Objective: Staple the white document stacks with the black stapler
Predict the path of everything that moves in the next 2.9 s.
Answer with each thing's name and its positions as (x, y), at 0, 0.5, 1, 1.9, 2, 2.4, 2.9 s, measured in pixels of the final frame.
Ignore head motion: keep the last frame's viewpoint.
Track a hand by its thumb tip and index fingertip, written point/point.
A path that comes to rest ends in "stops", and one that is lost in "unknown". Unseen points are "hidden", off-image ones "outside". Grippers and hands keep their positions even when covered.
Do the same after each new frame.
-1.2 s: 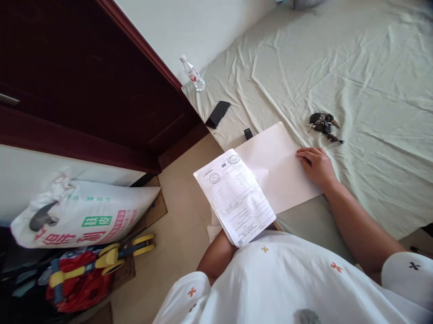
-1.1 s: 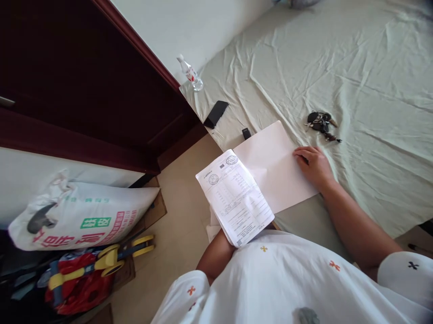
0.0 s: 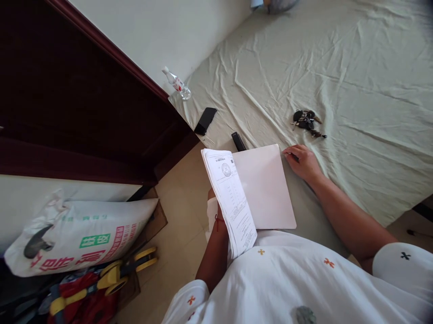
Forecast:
right hand: (287, 154)/(281, 155) (295, 150)/(291, 149) (290, 154)/(286, 154) (280, 162)/(286, 166) (281, 163)/(292, 166) (279, 162)/(287, 165) (285, 168)/(282, 169)

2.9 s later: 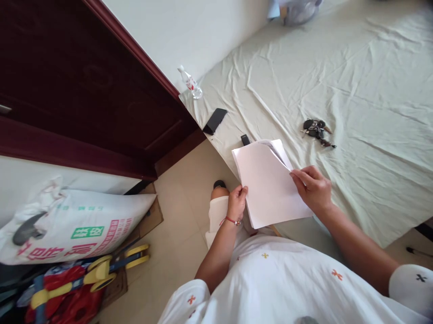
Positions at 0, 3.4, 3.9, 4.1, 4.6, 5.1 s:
white document stack: (272, 184) (265, 186) (265, 185) (267, 186) (271, 185) (280, 190)
right hand: (294, 174)/(289, 175) (288, 167)/(289, 162) (288, 170)/(291, 172) (294, 167)/(295, 167) (287, 240)/(266, 219) (279, 157)/(275, 146)

